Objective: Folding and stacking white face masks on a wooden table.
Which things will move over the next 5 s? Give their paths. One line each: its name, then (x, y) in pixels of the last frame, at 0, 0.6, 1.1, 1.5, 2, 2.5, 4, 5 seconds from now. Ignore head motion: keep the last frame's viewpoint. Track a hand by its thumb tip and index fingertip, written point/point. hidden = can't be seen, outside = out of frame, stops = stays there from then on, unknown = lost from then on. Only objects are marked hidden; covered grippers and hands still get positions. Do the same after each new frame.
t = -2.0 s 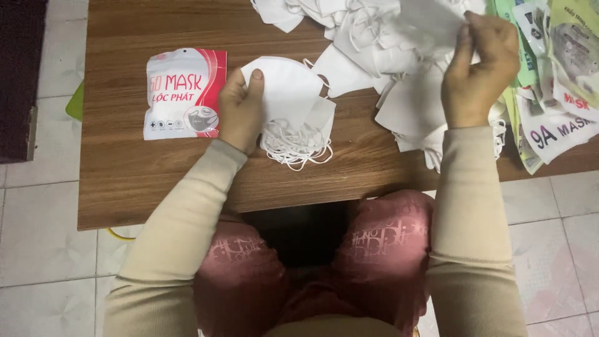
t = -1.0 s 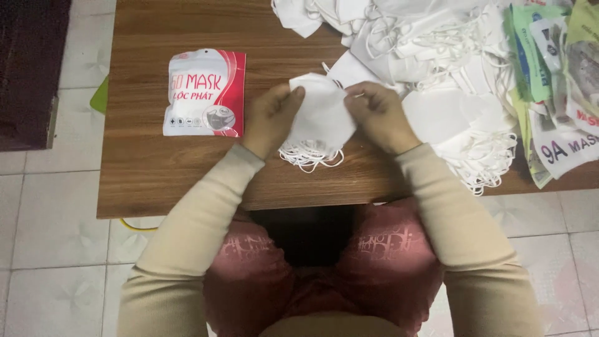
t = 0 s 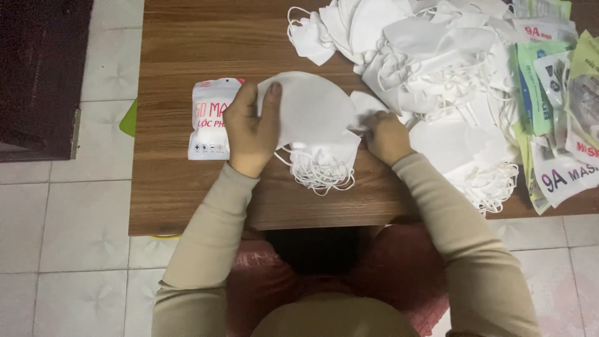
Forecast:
bunch of folded white masks: (305, 107) (309, 116) (334, 135) (338, 138) (267, 96) (287, 113) (291, 122) (299, 133)
stack of white masks with tangled loops: (323, 159) (323, 159) (323, 159) (323, 159) (323, 159) (323, 159) (351, 144) (350, 141)
white folded face mask: (367, 109) (391, 105) (338, 133) (340, 137) hidden hidden hidden hidden
white folded face mask: hidden hidden hidden hidden (335, 145) (369, 136) hidden hidden
left hand: (271, 89)/(274, 92) (284, 108)/(288, 103) (312, 127)/(315, 119) (333, 136)/(328, 121) (237, 91)/(235, 83) (266, 103)/(266, 97) (271, 117)/(242, 84) (296, 120)/(297, 119)
right hand: (365, 131)/(362, 122) (389, 133)/(387, 114) (327, 151)/(321, 148) (324, 154)/(328, 152) (332, 147)/(352, 134) (380, 127)/(385, 113) (348, 136)/(350, 122) (342, 135)/(349, 130)

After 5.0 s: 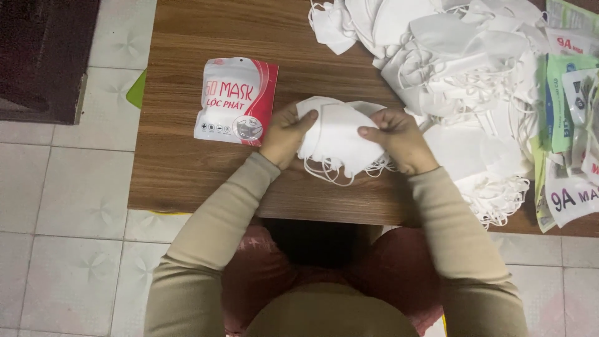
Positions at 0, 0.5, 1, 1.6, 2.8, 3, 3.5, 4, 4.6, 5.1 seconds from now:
bunch of folded white masks: (316, 124) (327, 126) (309, 112) (306, 110) (307, 112) (306, 113) (308, 114) (310, 117) (324, 132) (308, 114)
white folded face mask: (348, 137) (333, 129) hidden hidden hidden hidden hidden hidden hidden hidden
white folded face mask: hidden hidden (369, 122) (377, 118) (366, 126) (363, 126) (363, 127) (366, 134) (336, 137) hidden
left hand: (315, 110)/(316, 109) (312, 110)/(314, 106) (286, 93)/(288, 89) (283, 93)/(286, 90) (285, 94)/(287, 91) (285, 94)/(286, 93) (285, 96)/(287, 94) (295, 101)/(295, 98) (318, 114)/(319, 113) (289, 97)/(290, 95)
right hand: (360, 131)/(368, 126) (364, 117)/(367, 113) (375, 132)/(392, 109) (401, 117)/(402, 113) (390, 124)/(391, 121) (381, 126)/(389, 114) (378, 135)/(382, 126) (384, 129)/(390, 112) (346, 134)/(354, 122) (374, 132)/(384, 117)

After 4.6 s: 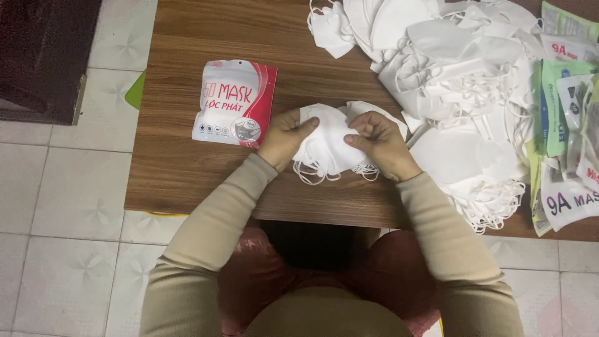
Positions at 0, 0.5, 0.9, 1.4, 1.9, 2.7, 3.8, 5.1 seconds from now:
bunch of folded white masks: (323, 136) (308, 118) (305, 117) (310, 128) (321, 133) (315, 127) (316, 130) (315, 124)
white folded face mask: hidden (363, 130) (361, 130) (343, 138) (327, 134) hidden hidden hidden
white folded face mask: hidden hidden hidden hidden hidden (378, 124) (350, 135) hidden
left hand: (317, 118)/(318, 117) (289, 100)/(290, 98) (289, 100)/(289, 97) (311, 114)/(311, 110) (310, 114)/(310, 111) (298, 108)/(298, 106) (314, 114)/(313, 110) (299, 107)/(297, 104)
right hand: (345, 138)/(352, 126) (372, 136)/(382, 121) (377, 136)/(381, 123) (357, 133)/(362, 119) (374, 117)/(379, 113) (392, 119)/(395, 110) (372, 119)/(370, 119) (398, 117)/(403, 103)

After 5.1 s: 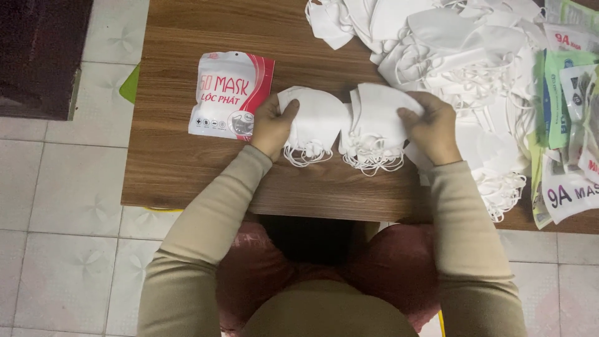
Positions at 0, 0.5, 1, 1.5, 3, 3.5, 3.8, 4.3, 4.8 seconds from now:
bunch of folded white masks: (314, 118) (313, 121) (314, 123) (330, 128) (333, 121) (322, 117) (325, 124) (319, 124) (318, 126)
white folded face mask: (384, 112) (355, 116) hidden hidden hidden hidden hidden hidden hidden
white folded face mask: hidden hidden (361, 109) (337, 128) hidden hidden hidden hidden hidden
left hand: (298, 101)/(295, 97) (310, 105)/(308, 99) (309, 106)/(306, 101) (320, 113)/(316, 104) (313, 108)/(308, 101) (297, 104)/(284, 75) (306, 111)/(311, 99) (302, 110)/(303, 100) (317, 107)/(318, 105)
right hand: (398, 111)/(403, 96) (371, 116)/(374, 104) (388, 101)/(385, 98) (357, 119)/(355, 118) (354, 127)/(365, 121) (373, 128)/(391, 104) (372, 137)/(393, 103) (394, 117)/(402, 108) (387, 108)/(395, 101)

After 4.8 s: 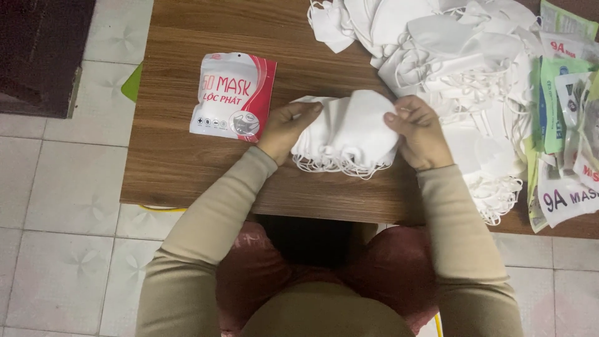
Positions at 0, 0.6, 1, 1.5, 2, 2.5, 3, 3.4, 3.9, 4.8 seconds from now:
bunch of folded white masks: (318, 128) (316, 131) (330, 136) (330, 131) (336, 131) (353, 128) (362, 128) (352, 126) (364, 127) (303, 92)
left hand: (318, 109)/(318, 107) (313, 111)/(314, 115) (322, 118)/(323, 119) (310, 111)/(313, 114) (314, 109)/(317, 111) (345, 114)/(346, 112) (344, 108)/(344, 110) (339, 111)/(340, 116) (345, 112)/(344, 117) (273, 75)/(277, 67)
right hand: (386, 111)/(394, 104) (388, 114)/(395, 111) (366, 123)/(374, 118) (383, 114)/(390, 109) (386, 126)/(394, 117) (438, 108)/(451, 95) (395, 116)/(400, 114) (405, 108)/(408, 107) (386, 118)/(392, 116) (367, 160)/(361, 128)

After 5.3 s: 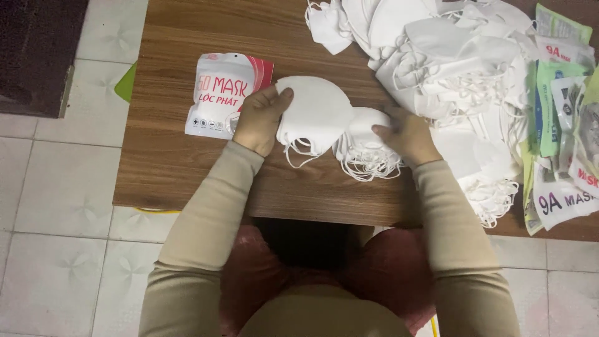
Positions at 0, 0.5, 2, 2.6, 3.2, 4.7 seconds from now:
bunch of folded white masks: (313, 110) (309, 108) (308, 107) (306, 105) (337, 127) (313, 115)
white folded face mask: (369, 126) (383, 126) hidden hidden hidden hidden
white folded face mask: hidden hidden (365, 126) (393, 127) (346, 127) hidden
left hand: (289, 89)/(292, 86) (291, 91)/(293, 92) (285, 89)/(288, 87) (286, 91)/(289, 87) (323, 111)/(324, 107) (306, 102)/(306, 98)
right hand: (371, 130)/(383, 110) (397, 125)/(405, 116) (368, 135)/(385, 108) (411, 114)/(416, 109) (359, 123)/(367, 120) (383, 122)/(383, 118)

